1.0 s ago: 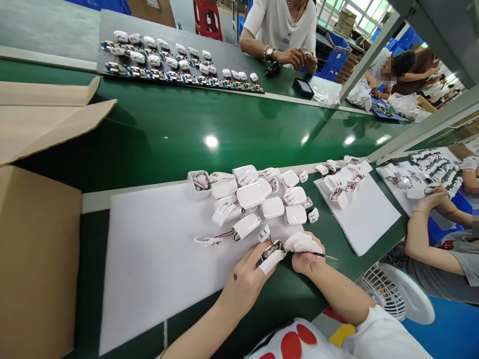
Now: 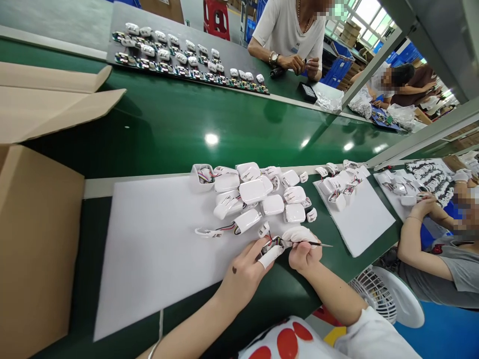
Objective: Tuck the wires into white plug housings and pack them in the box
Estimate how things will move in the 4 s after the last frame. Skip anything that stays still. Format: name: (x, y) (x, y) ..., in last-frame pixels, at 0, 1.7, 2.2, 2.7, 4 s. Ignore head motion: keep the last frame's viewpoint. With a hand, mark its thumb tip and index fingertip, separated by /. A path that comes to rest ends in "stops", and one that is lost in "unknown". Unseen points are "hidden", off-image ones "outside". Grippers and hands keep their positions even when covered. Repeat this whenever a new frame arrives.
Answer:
black tweezers: (312, 243) hidden (287, 228) (292, 232) (304, 228)
right hand: (300, 244)/(281, 242) (248, 231)/(256, 243) (295, 229)/(280, 239) (298, 229)/(284, 240) (296, 234)/(280, 239)

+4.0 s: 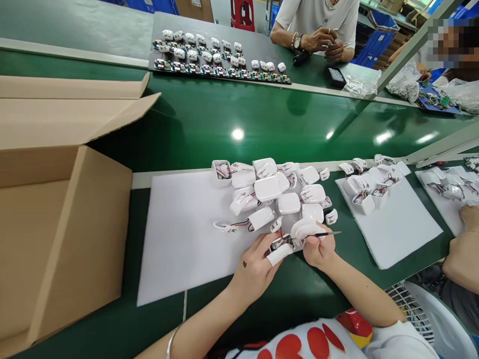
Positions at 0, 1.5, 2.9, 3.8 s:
black tweezers: (321, 234) (307, 245) (342, 262) (401, 265)
right hand: (311, 240)/(294, 242) (305, 243)/(296, 241) (324, 254)/(310, 251) (379, 263)/(353, 256)

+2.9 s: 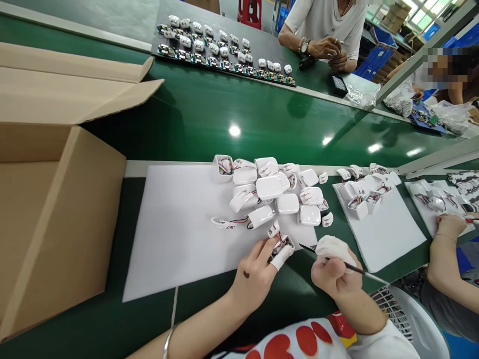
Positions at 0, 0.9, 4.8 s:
black tweezers: (341, 262) (393, 268) hidden
right hand: (323, 255)/(309, 251) (373, 265)/(348, 258) unknown

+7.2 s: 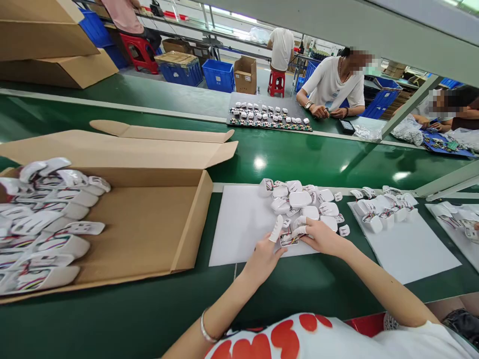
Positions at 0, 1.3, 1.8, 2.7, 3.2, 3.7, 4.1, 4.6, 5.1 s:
black tweezers: hidden (306, 235) (303, 234) (311, 230) (309, 247) (309, 239) (310, 241) (305, 240) (307, 236)
left hand: (282, 248)/(284, 230) (284, 248)/(285, 230) (285, 251)/(288, 249) (283, 249)/(287, 247) (284, 249)/(289, 245) (282, 251)/(292, 247) (282, 252)/(292, 247) (282, 252)/(293, 244) (283, 252)/(292, 248)
right hand: (299, 235)/(296, 238) (290, 238)/(289, 234) (290, 241)/(288, 236) (310, 219)/(302, 228) (304, 248)/(295, 244) (307, 235)/(307, 255) (309, 237)/(312, 258) (301, 237)/(300, 251) (306, 234)/(308, 252)

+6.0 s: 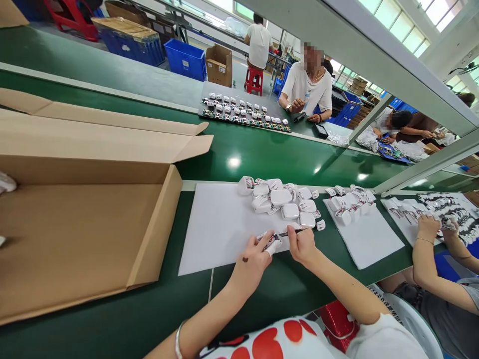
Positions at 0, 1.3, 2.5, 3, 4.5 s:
right hand: (288, 231)/(290, 247) (280, 222)/(289, 236) (285, 226)/(288, 242) (289, 229)/(286, 243) (292, 224)/(300, 241)

